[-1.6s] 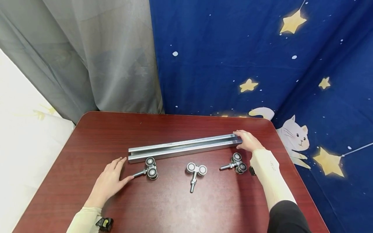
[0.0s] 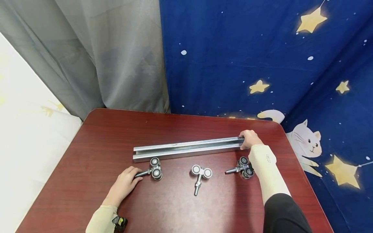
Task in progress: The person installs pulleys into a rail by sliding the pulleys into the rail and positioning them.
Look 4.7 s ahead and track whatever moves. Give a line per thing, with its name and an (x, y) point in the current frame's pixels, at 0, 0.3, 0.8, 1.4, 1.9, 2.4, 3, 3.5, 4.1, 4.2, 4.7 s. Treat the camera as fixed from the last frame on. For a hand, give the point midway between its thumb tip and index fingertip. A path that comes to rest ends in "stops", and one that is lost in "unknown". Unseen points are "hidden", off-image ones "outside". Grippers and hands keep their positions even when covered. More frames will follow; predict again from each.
metal four-wheel pulley with bolt: (153, 170) (153, 169) (154, 170) (155, 169) (159, 169) (166, 169) (166, 169) (166, 169) (166, 171) (166, 172) (163, 174)
left hand: (138, 176) (137, 176) (137, 176) (138, 173) (146, 169) (164, 163) (164, 164) (163, 163) (163, 166) (163, 167) (158, 172)

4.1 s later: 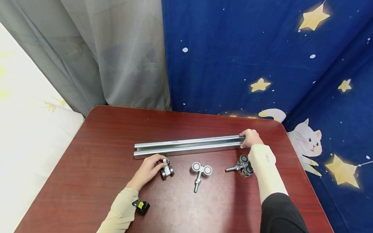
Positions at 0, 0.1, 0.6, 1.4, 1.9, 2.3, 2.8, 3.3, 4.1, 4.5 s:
metal four-wheel pulley with bolt: (166, 168) (166, 168) (163, 171) (160, 172) (160, 172) (160, 171) (155, 170) (137, 171) (123, 162) (123, 156)
left hand: (163, 163) (163, 164) (158, 168) (157, 171) (155, 171) (156, 170) (150, 168) (131, 167) (115, 158) (115, 152)

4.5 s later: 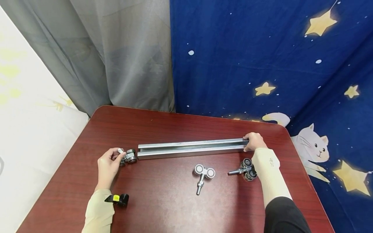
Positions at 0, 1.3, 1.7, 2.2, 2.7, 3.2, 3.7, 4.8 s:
metal four-wheel pulley with bolt: (127, 157) (133, 151) (138, 150) (142, 148) (147, 148) (153, 147) stops
left hand: (119, 152) (129, 147) (133, 146) (137, 146) (142, 145) (149, 145) (150, 146) (143, 151)

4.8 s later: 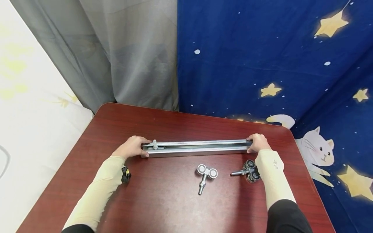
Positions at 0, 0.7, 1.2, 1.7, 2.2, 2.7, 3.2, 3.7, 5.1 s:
metal four-wheel pulley with bolt: (156, 146) (156, 146) (156, 146) (156, 146) (156, 146) (155, 146) (156, 146) (156, 146) (171, 146)
right hand: (244, 146) (244, 146) (225, 142) (190, 136) (163, 141) (151, 146) (150, 145) (151, 144) (170, 143)

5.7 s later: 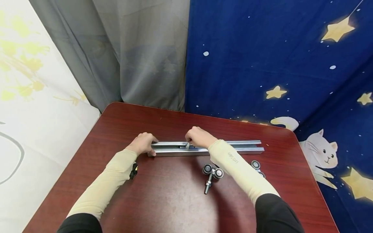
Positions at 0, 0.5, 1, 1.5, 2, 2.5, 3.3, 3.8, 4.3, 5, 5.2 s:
metal four-wheel pulley with bolt: (188, 146) (197, 145) (206, 145) (208, 145) (215, 145) (223, 145) (232, 145) (243, 144) (249, 144) (253, 144) (253, 144)
right hand: (188, 142) (198, 142) (208, 142) (209, 143) (217, 142) (225, 142) (234, 142) (246, 142) (252, 141) (258, 141) (258, 141)

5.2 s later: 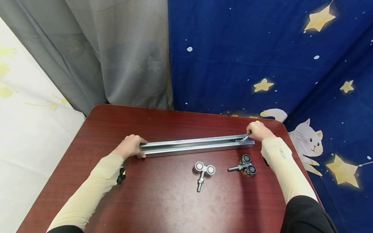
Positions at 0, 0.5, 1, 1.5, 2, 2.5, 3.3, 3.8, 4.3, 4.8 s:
left hand: (143, 150) (143, 150) (143, 150) (142, 151) (143, 150) (143, 150) (164, 152) (195, 181) (198, 188) (199, 187)

